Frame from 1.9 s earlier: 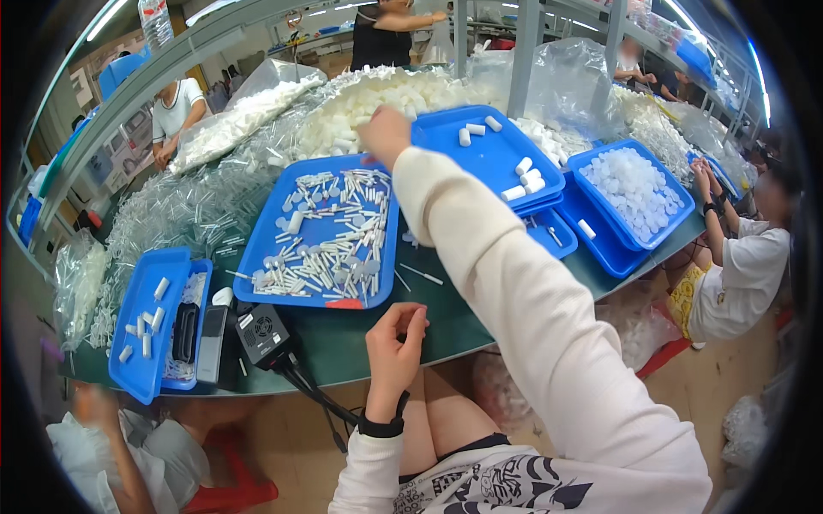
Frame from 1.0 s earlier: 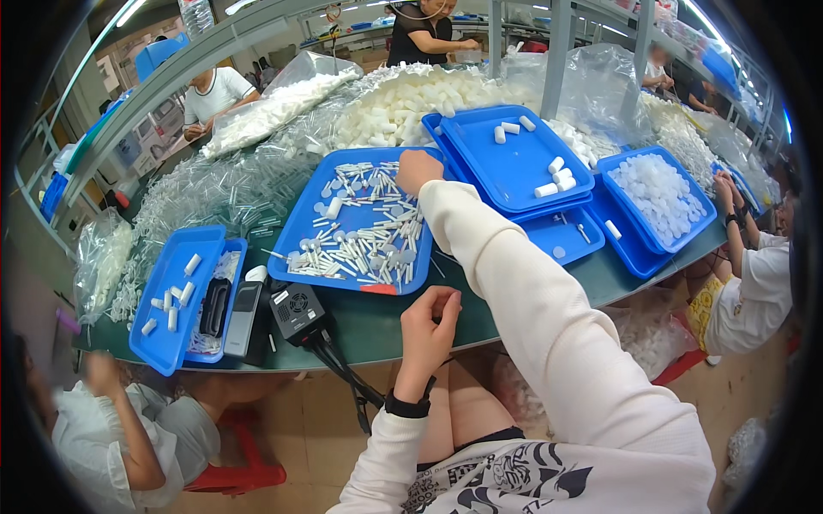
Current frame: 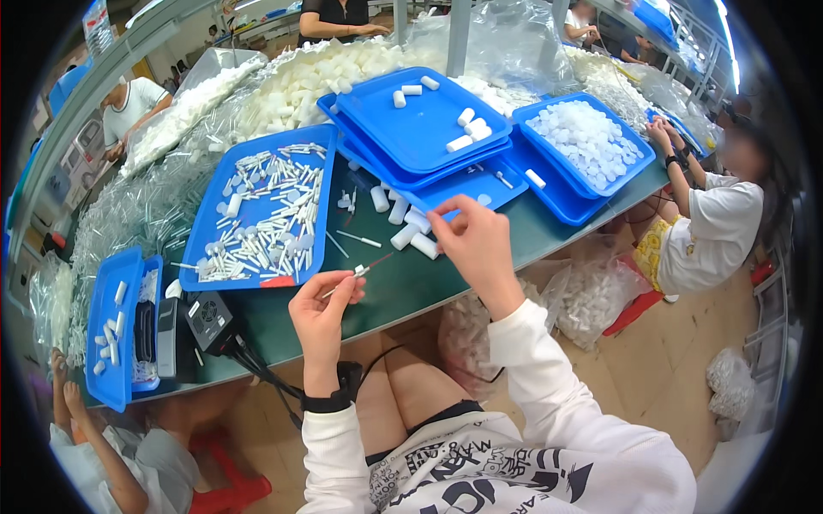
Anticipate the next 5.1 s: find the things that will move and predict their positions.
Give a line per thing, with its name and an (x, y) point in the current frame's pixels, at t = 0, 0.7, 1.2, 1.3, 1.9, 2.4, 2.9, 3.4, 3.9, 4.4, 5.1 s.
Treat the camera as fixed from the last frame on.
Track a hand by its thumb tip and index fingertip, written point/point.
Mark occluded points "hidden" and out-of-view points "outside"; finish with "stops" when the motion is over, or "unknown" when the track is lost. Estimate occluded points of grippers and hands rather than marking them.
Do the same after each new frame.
translucent round plastic cap: (484, 199) (433, 221) (389, 241) (365, 249) (356, 259) (354, 257) (352, 260) (355, 262) stops
left hand: (349, 279)/(351, 272) (358, 284)/(362, 259) (337, 278)/(350, 272) (343, 278)/(356, 272) (346, 275)/(349, 269) (350, 274)/(353, 265) (349, 274)/(351, 267) (350, 276)/(351, 268) (352, 278)/(352, 270) (346, 281)/(339, 265) (346, 281)/(344, 274)
right hand: (433, 217)/(437, 214) (475, 205)/(495, 195) (395, 238)/(395, 217) (369, 259)/(364, 240) (360, 268)/(356, 248) (363, 257)/(351, 242) (360, 262)/(348, 248) (360, 273)/(357, 245) (359, 278)/(351, 251) (361, 276)/(354, 254) (362, 277)/(358, 260)

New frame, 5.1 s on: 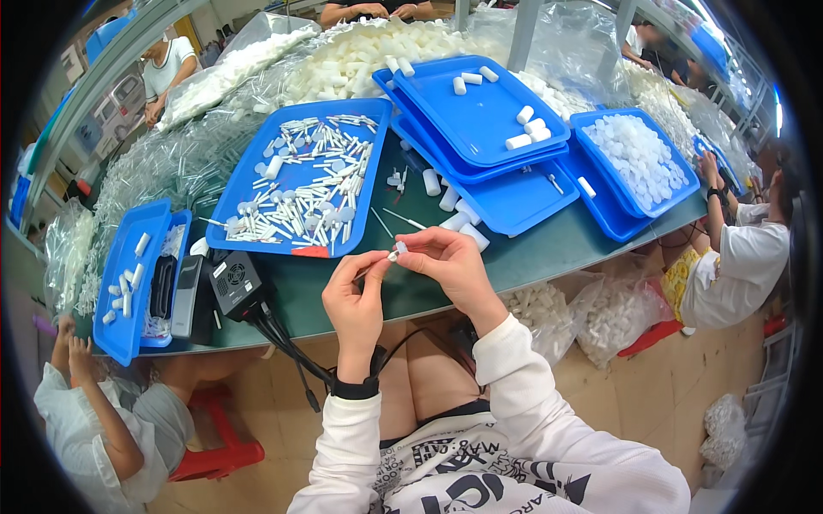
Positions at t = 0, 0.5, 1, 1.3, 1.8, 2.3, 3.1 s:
white stick component with thin wires: (391, 257) (387, 266) (386, 275) (383, 273) (386, 272) (390, 274) (287, 240)
translucent round plastic cap: (401, 248) (396, 258) (395, 267) (402, 255) (401, 267) (399, 270) hidden
left hand: (385, 261)/(384, 254) (377, 268)/(380, 263) (372, 279)/(378, 270) (386, 276)/(386, 261) (379, 277)/(380, 270) (382, 279)/(385, 269) (385, 268)/(378, 255)
right hand: (403, 259)/(401, 241) (399, 267)/(397, 252) (396, 276)/(394, 265) (401, 266)/(397, 250) (402, 279)/(397, 259) (401, 280)/(400, 265) (291, 196)/(314, 200)

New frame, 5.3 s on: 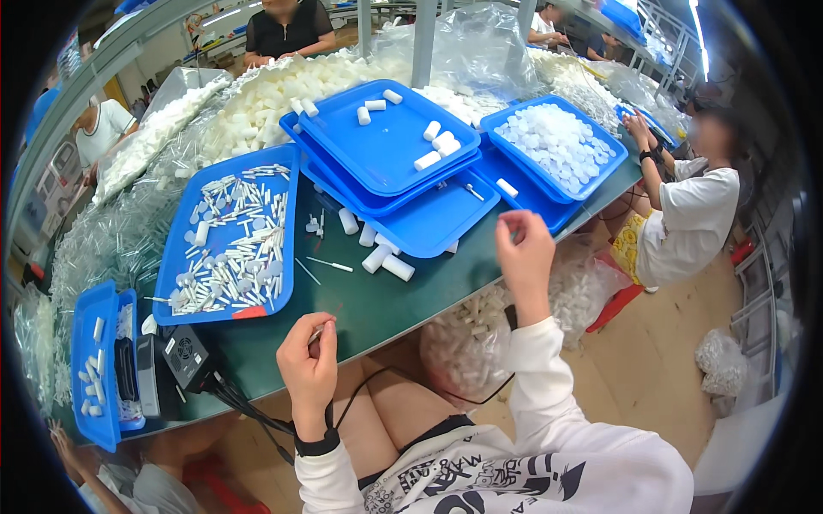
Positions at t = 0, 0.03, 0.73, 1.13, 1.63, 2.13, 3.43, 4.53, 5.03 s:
white stick component with thin wires: (315, 337) (316, 336) (315, 321) (321, 343) (318, 320) hidden hidden (314, 334) (320, 324)
left hand: (328, 324)/(329, 321) (328, 323)/(330, 320) (308, 318)/(323, 319) (306, 320)/(321, 321) (313, 322)/(323, 330) (306, 317)/(316, 322) (309, 319)/(314, 319) (319, 330)/(321, 323) (319, 325)/(317, 312)
right hand: (499, 224)/(502, 222) (501, 218)/(504, 215) (390, 174)/(384, 167) (313, 306)/(311, 293) (324, 251)/(332, 248) (267, 219)/(264, 213) (334, 316)/(334, 294) (339, 326)/(330, 298) (341, 313)/(333, 280)

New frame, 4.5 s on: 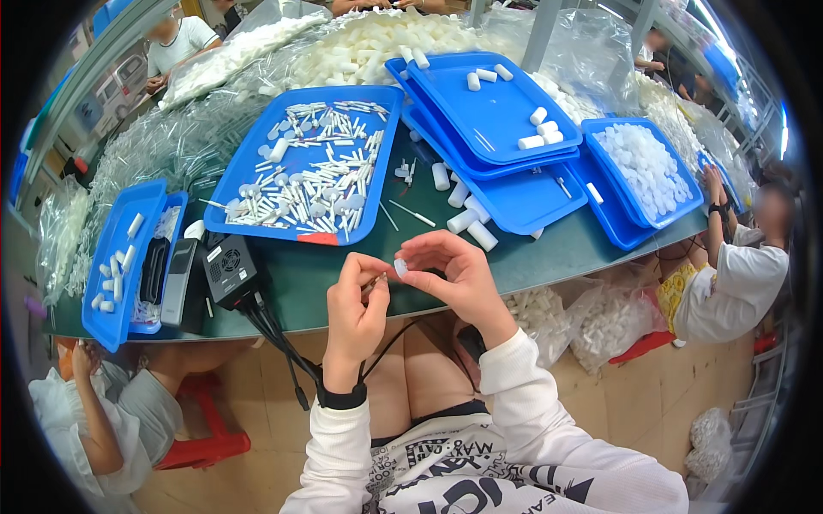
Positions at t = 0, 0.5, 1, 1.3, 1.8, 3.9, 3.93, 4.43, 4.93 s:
white stick component with thin wires: (378, 279) (387, 271) (397, 263) (395, 267) (392, 273) hidden hidden hidden hidden
left hand: (384, 276)/(389, 270) (386, 272)/(388, 257) (385, 270)/(384, 261) (384, 273)/(382, 265) (382, 273)/(381, 270) (371, 263)/(381, 278) (372, 262)/(381, 278) (374, 262)/(381, 278) (352, 253)/(368, 257)
right hand: (409, 277)/(407, 247) (414, 264)/(414, 229) (416, 267)/(409, 241) (413, 269)/(406, 250) (407, 276)/(401, 261) (354, 127)/(346, 137) (353, 128)/(346, 138) (345, 136)/(345, 132) (348, 139)/(360, 133)

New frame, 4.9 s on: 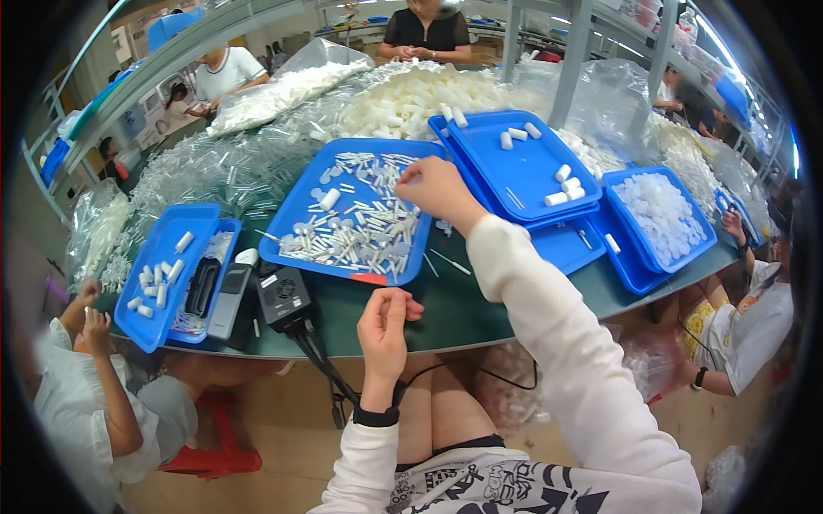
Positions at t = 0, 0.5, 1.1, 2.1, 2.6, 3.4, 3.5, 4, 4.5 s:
translucent round plastic cap: hidden (407, 316) (438, 278) (426, 292) (424, 296) (428, 290) (429, 291) (422, 298) (419, 302)
left hand: (396, 293)/(409, 298) (395, 302)/(406, 287) (414, 297)/(421, 293) (411, 301)/(412, 298) (410, 304)/(414, 297) (405, 302)/(403, 287) (409, 304)/(403, 292) (405, 307)/(400, 302) (402, 309)/(399, 303)
right hand: (396, 192)/(405, 187) (412, 317)/(415, 310) (441, 282)/(430, 259) (428, 304)/(419, 280) (426, 310)/(418, 287) (433, 303)/(428, 280) (434, 303)/(429, 280) (428, 308)/(424, 292) (425, 311)/(420, 295)

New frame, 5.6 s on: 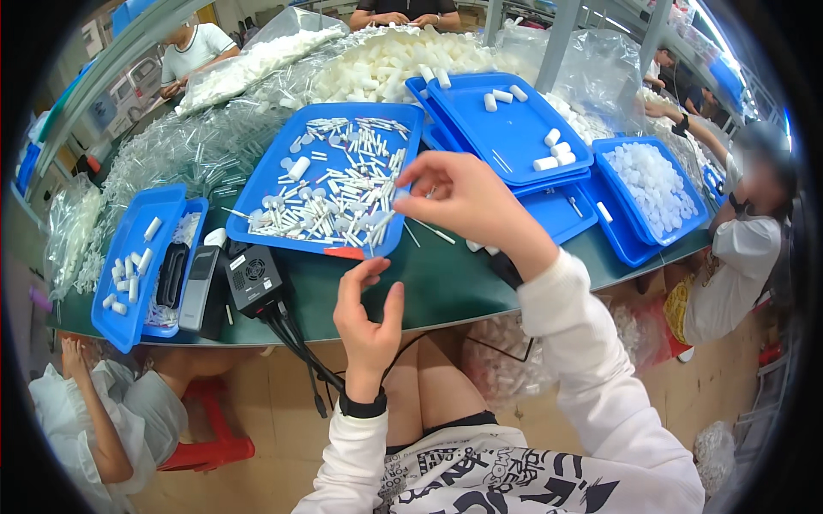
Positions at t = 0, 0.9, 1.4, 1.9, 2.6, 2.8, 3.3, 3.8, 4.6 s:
white stick component with thin wires: hidden hidden hidden (385, 237) (368, 262) (387, 271) hidden hidden (413, 278)
left hand: (393, 286)/(379, 260) (413, 288)/(407, 275) (416, 289)/(411, 279) (368, 271)/(376, 260) (371, 264)/(372, 261) (396, 266)/(393, 263) (410, 276)/(409, 271) (407, 279)/(410, 269) (402, 287)/(402, 280)
right hand: (403, 208)/(410, 191) (365, 107)/(371, 106) (371, 134)/(381, 122) (374, 201)/(380, 200) (427, 262)/(404, 252) (429, 256)/(418, 241) (428, 277)/(432, 250) (425, 279)/(423, 257) (428, 281)/(423, 261)

